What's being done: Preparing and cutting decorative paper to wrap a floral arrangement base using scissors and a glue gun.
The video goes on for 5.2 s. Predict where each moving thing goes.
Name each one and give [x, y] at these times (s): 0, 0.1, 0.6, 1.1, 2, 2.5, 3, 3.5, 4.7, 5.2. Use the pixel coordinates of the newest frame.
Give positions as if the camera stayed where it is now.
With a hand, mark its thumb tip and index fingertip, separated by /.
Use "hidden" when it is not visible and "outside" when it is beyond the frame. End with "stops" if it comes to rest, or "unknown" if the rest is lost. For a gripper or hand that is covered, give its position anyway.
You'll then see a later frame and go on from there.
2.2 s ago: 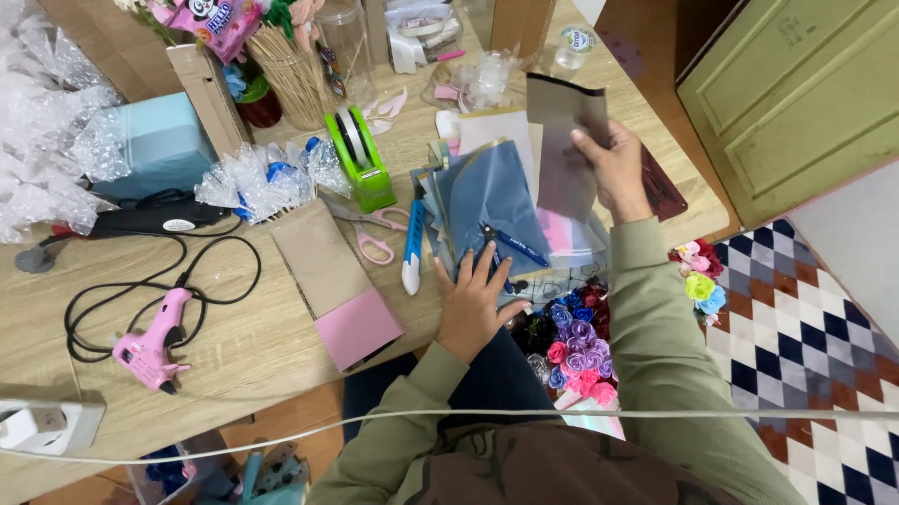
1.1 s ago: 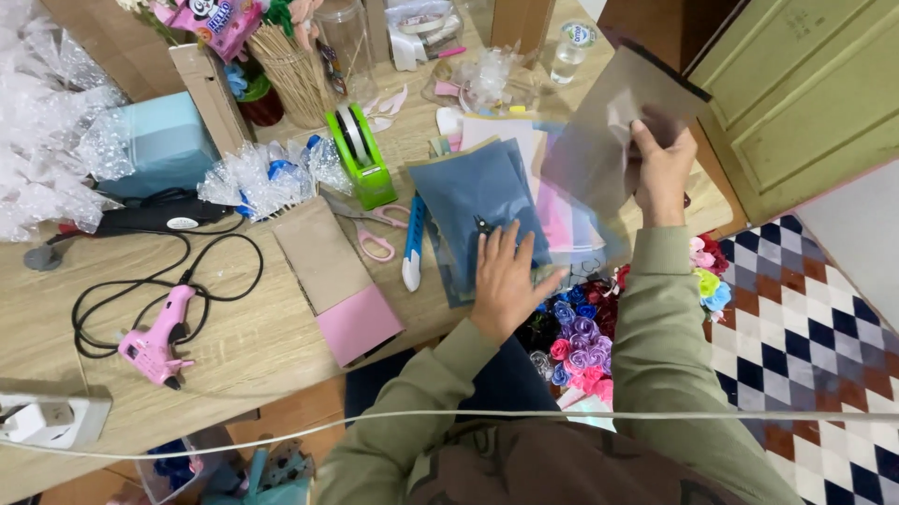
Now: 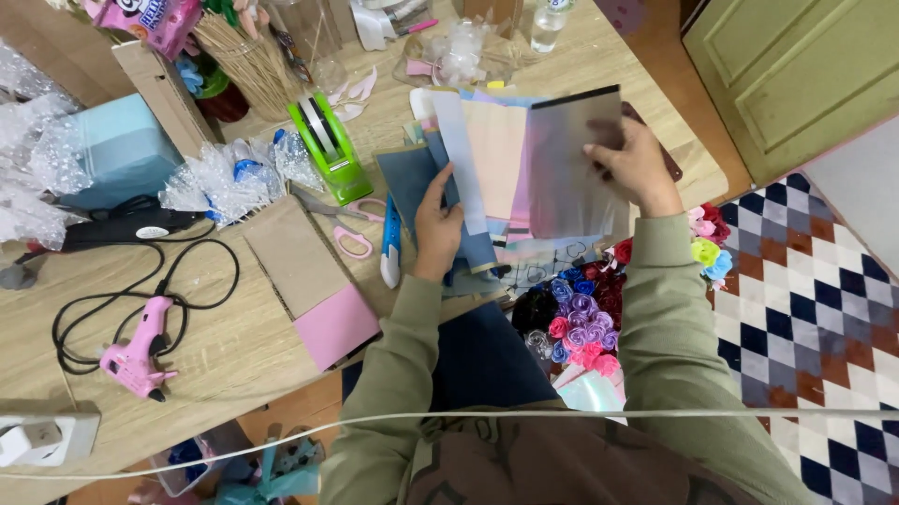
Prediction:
translucent brown sheet with black edge: [573, 166] [559, 168] [505, 171] [522, 167] hidden hidden hidden hidden hidden hidden
stack of blue and pink wrapping sheets: [442, 196] [444, 193] [434, 193] [452, 190] [477, 156] [473, 171] [448, 152] [431, 155] stops
left hand: [457, 205]/[449, 159] [459, 208]/[453, 165] [466, 203]/[460, 164] [536, 257]/[514, 192] [516, 202]/[502, 193] [481, 203]/[480, 212] [493, 197]/[450, 170] [477, 209]/[445, 182] stops
right hand: [576, 153]/[583, 127] [560, 161]/[562, 134] [502, 154]/[505, 127] [504, 161]/[505, 134] [516, 246]/[501, 218] [559, 198]/[549, 185] [469, 291]/[479, 232] [523, 209]/[550, 173] [500, 219]/[482, 203] [556, 185]/[571, 160]

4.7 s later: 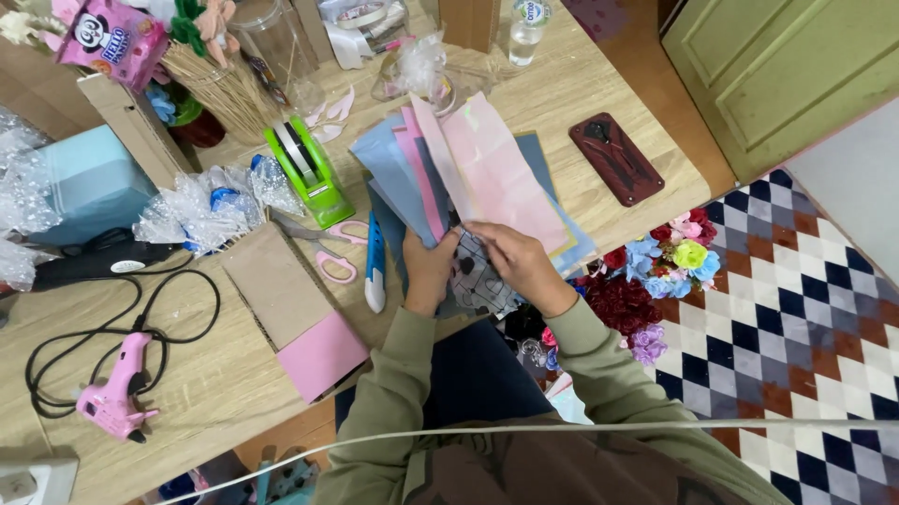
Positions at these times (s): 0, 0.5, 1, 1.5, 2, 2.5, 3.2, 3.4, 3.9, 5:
stack of blue and pink wrapping sheets: [407, 175] [408, 176] [425, 186] [424, 190] [423, 189] [424, 186] [429, 188] [429, 188] [431, 188] [438, 185]
heart-patterned translucent sheet: [475, 267] [475, 267] [480, 198] [497, 210] [492, 209] [495, 209] [516, 284] [516, 284] [516, 284] [484, 185]
left hand: [464, 226]/[436, 203] [460, 229]/[430, 206] [448, 218]/[432, 201] [443, 219]/[427, 205] [442, 217]/[427, 201] [443, 215]/[433, 199] [438, 217]/[434, 201] [437, 219]/[432, 204] [446, 219]/[436, 206] [467, 225]/[448, 214]
right hand: [482, 241]/[462, 226] [537, 203]/[550, 178] [487, 231]/[496, 198] [524, 221]/[526, 192] [511, 224]/[522, 183] [518, 215]/[516, 202] [522, 208]/[511, 206] [510, 211]/[509, 201] [494, 230]/[504, 200] [495, 223]/[485, 205]

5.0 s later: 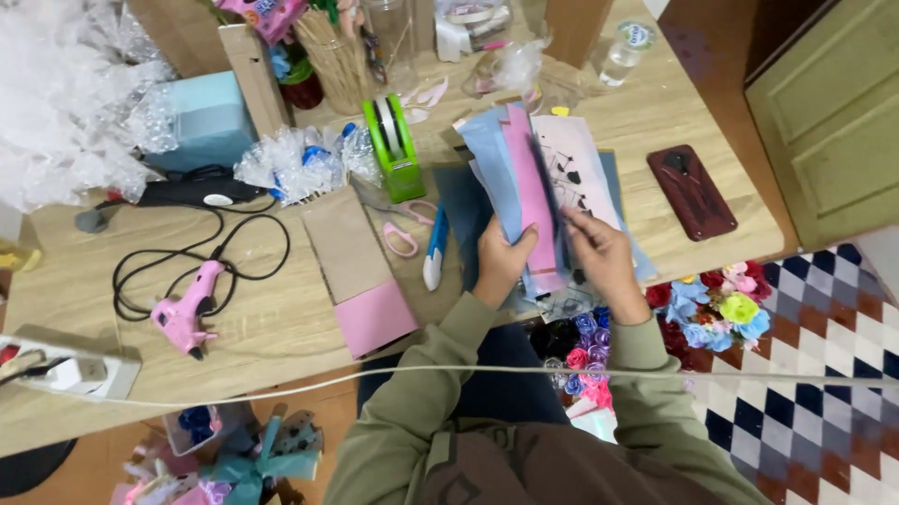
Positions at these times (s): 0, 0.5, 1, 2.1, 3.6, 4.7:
stack of blue and pink wrapping sheets: [517, 182] [529, 182] [532, 192] [521, 234] stops
heart-patterned translucent sheet: [566, 189] [573, 204] [617, 203] [250, 268] [248, 387] [368, 254]
blue and white bouquet with brown and pink base: [341, 238] [341, 238] [341, 238] [341, 238] [402, 357] [412, 346]
left hand: [537, 226]/[520, 212] [558, 229]/[524, 200] [558, 226]/[530, 201] [242, 356]/[199, 333] [321, 475]/[329, 438] [403, 413]/[379, 374]
right hand: [568, 228]/[561, 209] [592, 225]/[591, 200] [638, 207]/[657, 173] [381, 341]/[373, 264] [429, 471]/[458, 412] [440, 437]/[450, 405]

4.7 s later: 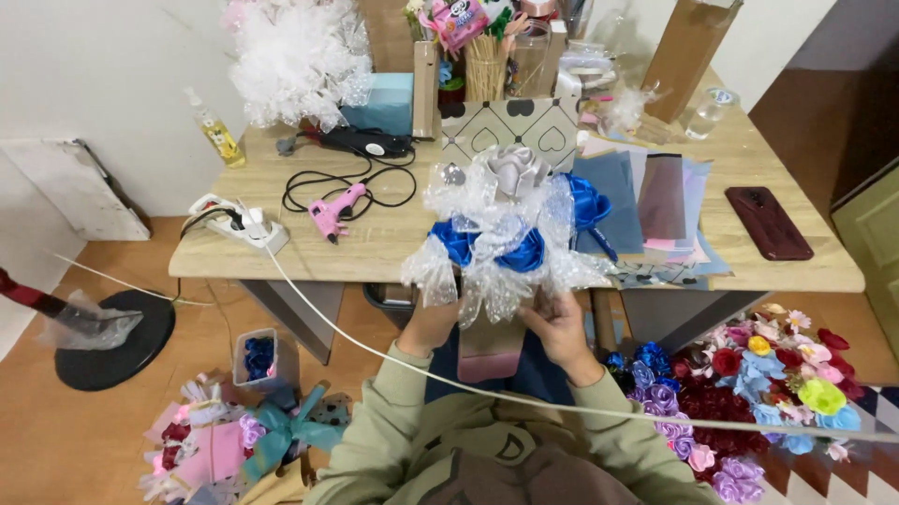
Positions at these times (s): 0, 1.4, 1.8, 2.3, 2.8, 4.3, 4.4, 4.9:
heart-patterned translucent sheet: [508, 137] [476, 152] [446, 97] hidden hidden [396, 162] [410, 171] [387, 221]
blue and white bouquet with brown and pink base: [500, 260] [483, 269] [481, 219] [480, 228] [484, 237] [463, 210] [463, 210] [466, 189]
left hand: [488, 292]/[473, 265] [464, 279]/[451, 257] [461, 251]/[415, 204] [464, 276]/[420, 220] [467, 273]/[455, 233] [372, 174]/[328, 141] [387, 180]/[345, 147] [373, 230]/[326, 210]
right hand: [516, 309]/[533, 276] [488, 312]/[501, 261] [492, 252]/[518, 200] [488, 274]/[520, 214] [493, 279]/[526, 219] [491, 173]/[486, 149] [473, 200]/[475, 162] [476, 280]/[474, 241]

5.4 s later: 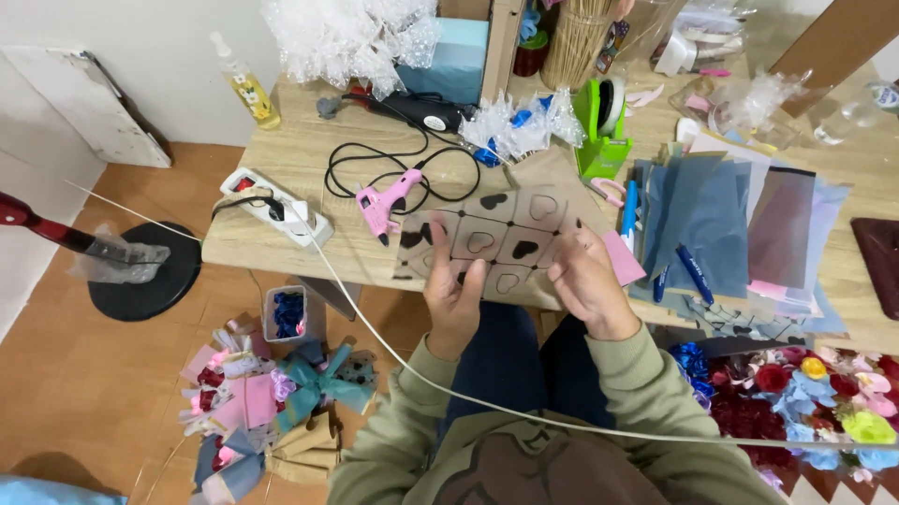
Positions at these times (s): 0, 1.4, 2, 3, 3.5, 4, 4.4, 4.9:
heart-patterned translucent sheet: [485, 244] [474, 244] [456, 245] [472, 246] [471, 245] stops
left hand: [476, 262]/[427, 224] [469, 304]/[444, 283] [418, 256]/[362, 236] [410, 269]/[407, 271] [405, 261]/[391, 266] [528, 302]/[527, 280] [536, 302]/[533, 272] [535, 304]/[538, 275]
right hand: [555, 240]/[558, 239] [509, 286]/[499, 283] [524, 289]/[507, 277] [547, 277]/[549, 282] [542, 280]/[556, 282] [541, 279]/[549, 273] [540, 265]/[550, 264] [543, 231]/[537, 209]

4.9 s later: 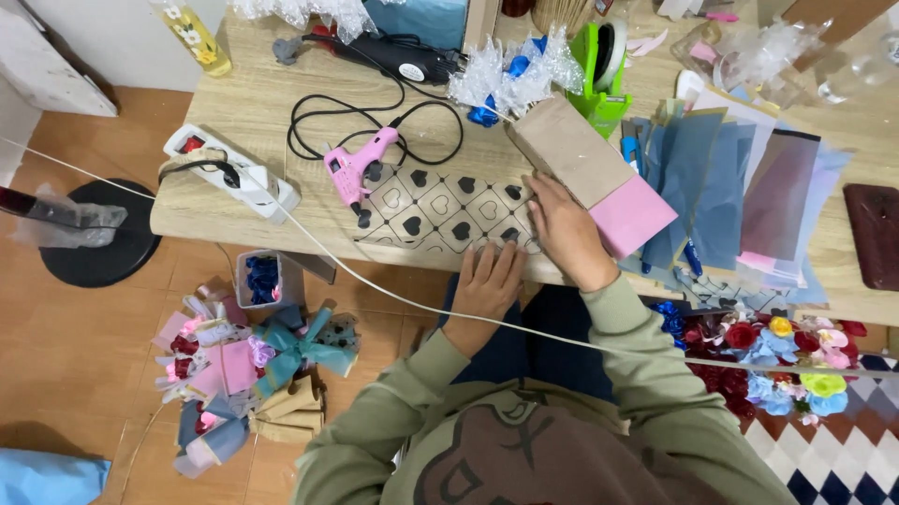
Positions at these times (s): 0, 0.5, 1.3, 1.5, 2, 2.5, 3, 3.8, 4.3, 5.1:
left hand: [521, 277]/[525, 249] [529, 266]/[523, 247] [517, 252]/[517, 247] [517, 255]/[527, 253] [514, 253]/[529, 249] [469, 190]/[473, 192] [415, 163]/[421, 176] [506, 238]/[515, 211] [509, 241]/[520, 217] [509, 241]/[524, 223]
right hand: [532, 201]/[526, 176] [523, 210]/[517, 205] [529, 231]/[527, 228] [528, 230]/[523, 221] [532, 248]/[530, 232] [529, 259]/[533, 234] [531, 257]/[533, 232] [534, 256]/[531, 228] [525, 270]/[526, 241] [602, 167]/[604, 151]

